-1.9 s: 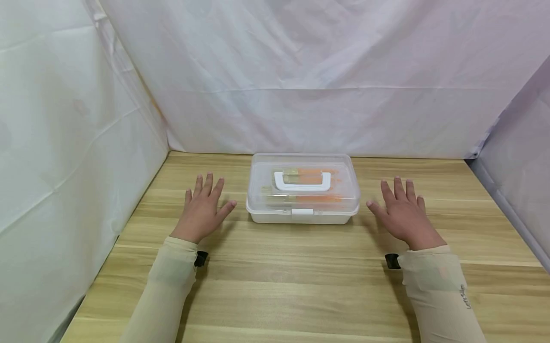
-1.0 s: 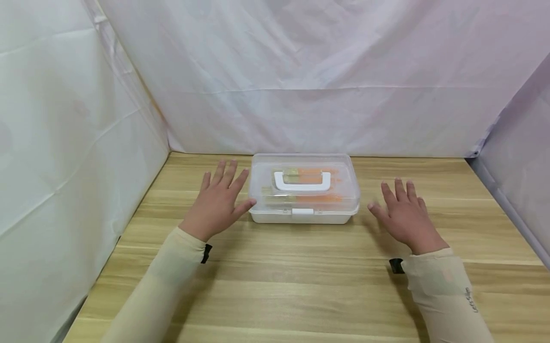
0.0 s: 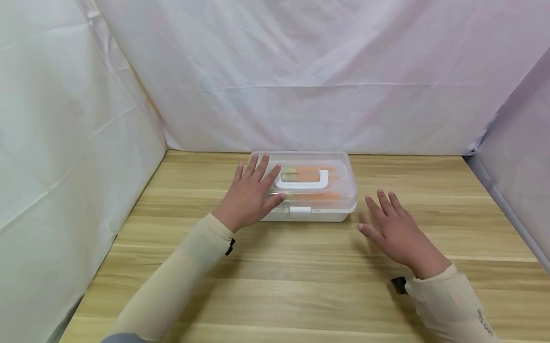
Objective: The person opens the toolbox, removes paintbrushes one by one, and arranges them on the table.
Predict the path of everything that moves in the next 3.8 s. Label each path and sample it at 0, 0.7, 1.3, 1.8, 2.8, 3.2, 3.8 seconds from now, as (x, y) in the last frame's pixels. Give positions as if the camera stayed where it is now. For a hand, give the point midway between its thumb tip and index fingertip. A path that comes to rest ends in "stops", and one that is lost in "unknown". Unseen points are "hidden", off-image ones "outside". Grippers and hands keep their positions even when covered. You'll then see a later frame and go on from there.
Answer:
left hand: (283, 181) (282, 193) unknown
right hand: (366, 213) (351, 229) (329, 243) (318, 243) (303, 246) (306, 235) (311, 221)

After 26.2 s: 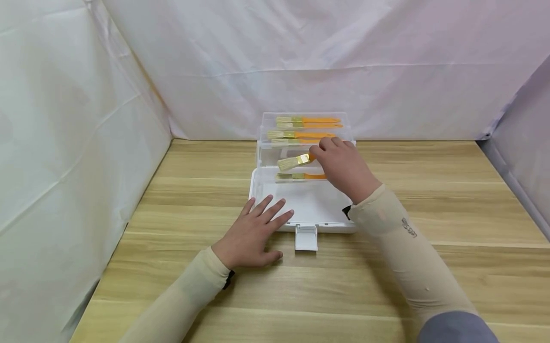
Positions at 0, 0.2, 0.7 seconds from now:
orange-handled paintbrush: (312, 157) (314, 156) (325, 152)
right hand: (321, 159) (323, 158) (334, 155)

